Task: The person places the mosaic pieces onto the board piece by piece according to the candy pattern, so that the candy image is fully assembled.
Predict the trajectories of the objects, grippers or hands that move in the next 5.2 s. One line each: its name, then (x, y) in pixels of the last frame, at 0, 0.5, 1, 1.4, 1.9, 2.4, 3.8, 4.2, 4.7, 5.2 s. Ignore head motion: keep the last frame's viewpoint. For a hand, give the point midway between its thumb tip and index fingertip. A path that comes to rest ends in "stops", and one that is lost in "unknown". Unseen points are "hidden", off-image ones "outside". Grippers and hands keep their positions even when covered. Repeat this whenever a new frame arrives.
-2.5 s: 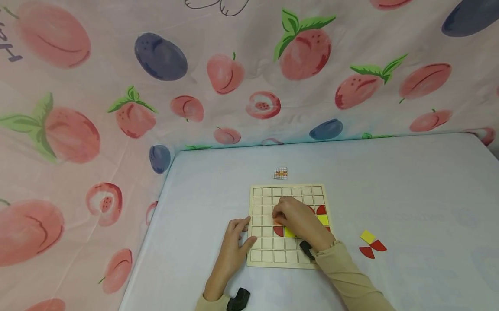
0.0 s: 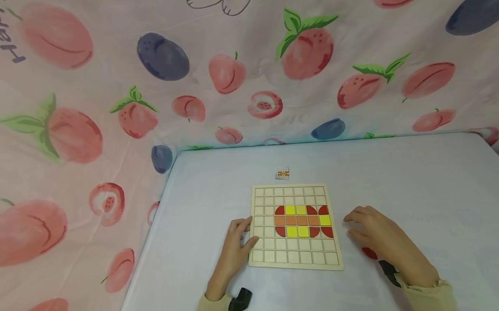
yellow square mosaic tile: (371, 236) (371, 236) (369, 235) (366, 235) (360, 233) (347, 229) (295, 219) (287, 220) (275, 220) (270, 221)
right hand: (347, 231) (360, 236) (366, 237) (363, 237) (357, 238) (344, 233) (293, 218) (284, 218) (273, 217) (269, 219)

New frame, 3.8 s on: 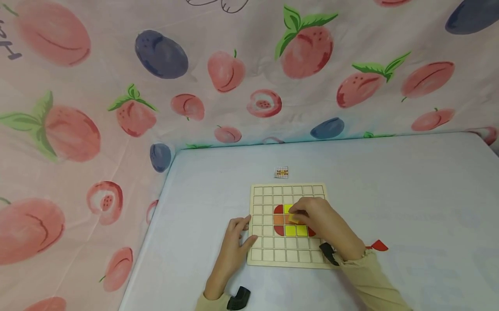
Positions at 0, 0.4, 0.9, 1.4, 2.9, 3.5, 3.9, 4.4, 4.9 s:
yellow square mosaic tile: (294, 219) (285, 219) (274, 219) (268, 220) stops
right hand: (292, 217) (283, 217) (272, 216) (267, 218) (270, 218) (282, 220) (294, 222) (311, 226) (327, 228)

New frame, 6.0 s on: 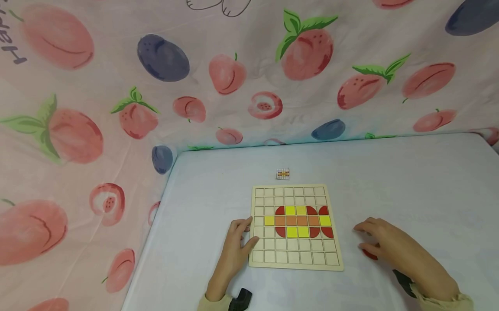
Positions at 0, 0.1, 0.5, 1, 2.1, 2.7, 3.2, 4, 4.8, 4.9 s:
red quarter-circle mosaic tile: (370, 255) (370, 255) (370, 255) (368, 250) (351, 237) (332, 226) (319, 219) (304, 213) (295, 209) (293, 210)
right hand: (357, 241) (359, 243) (362, 248) (362, 250) (349, 243) (329, 231) (316, 225) (301, 215) (292, 212) (291, 213)

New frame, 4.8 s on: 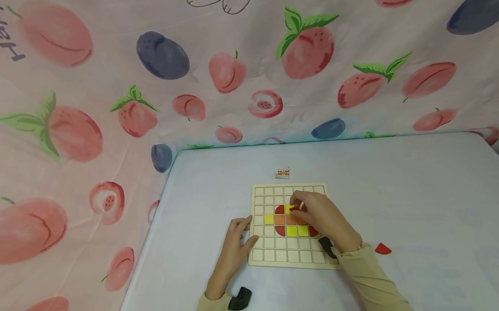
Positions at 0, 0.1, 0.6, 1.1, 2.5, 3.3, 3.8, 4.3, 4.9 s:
red quarter-circle mosaic tile: (295, 208) (293, 209) (286, 207) (278, 209) (270, 209) stops
right hand: (292, 211) (291, 212) (282, 208) (276, 209) (267, 209) (266, 207) (273, 207) (284, 209) (301, 212)

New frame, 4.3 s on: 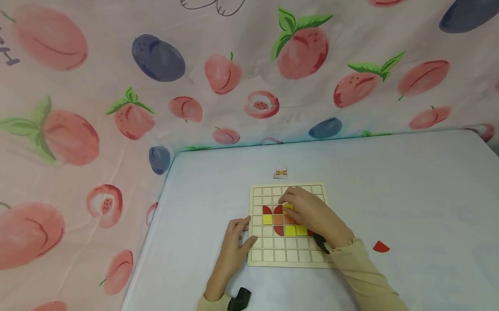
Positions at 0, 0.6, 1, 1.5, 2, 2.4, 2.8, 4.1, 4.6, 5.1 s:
red quarter-circle mosaic tile: (380, 247) (380, 247) (380, 247) (380, 247) (380, 247) (380, 247) (380, 247) (378, 242) (370, 238) (359, 231)
right hand: (282, 209) (299, 211) (308, 218) (323, 220) (337, 227) (350, 232) (364, 241) (374, 246) (366, 243) (355, 237)

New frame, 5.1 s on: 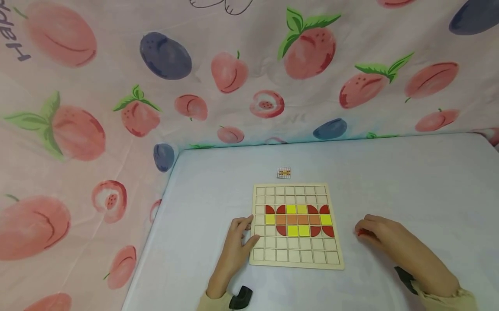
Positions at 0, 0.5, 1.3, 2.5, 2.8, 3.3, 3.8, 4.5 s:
red quarter-circle mosaic tile: (363, 232) (349, 231) (331, 223) (297, 222) (289, 222) (280, 226) (273, 230) (269, 230)
right hand: (358, 239) (346, 234) (327, 230) (296, 224) (290, 224) (281, 226) (274, 229) (270, 229)

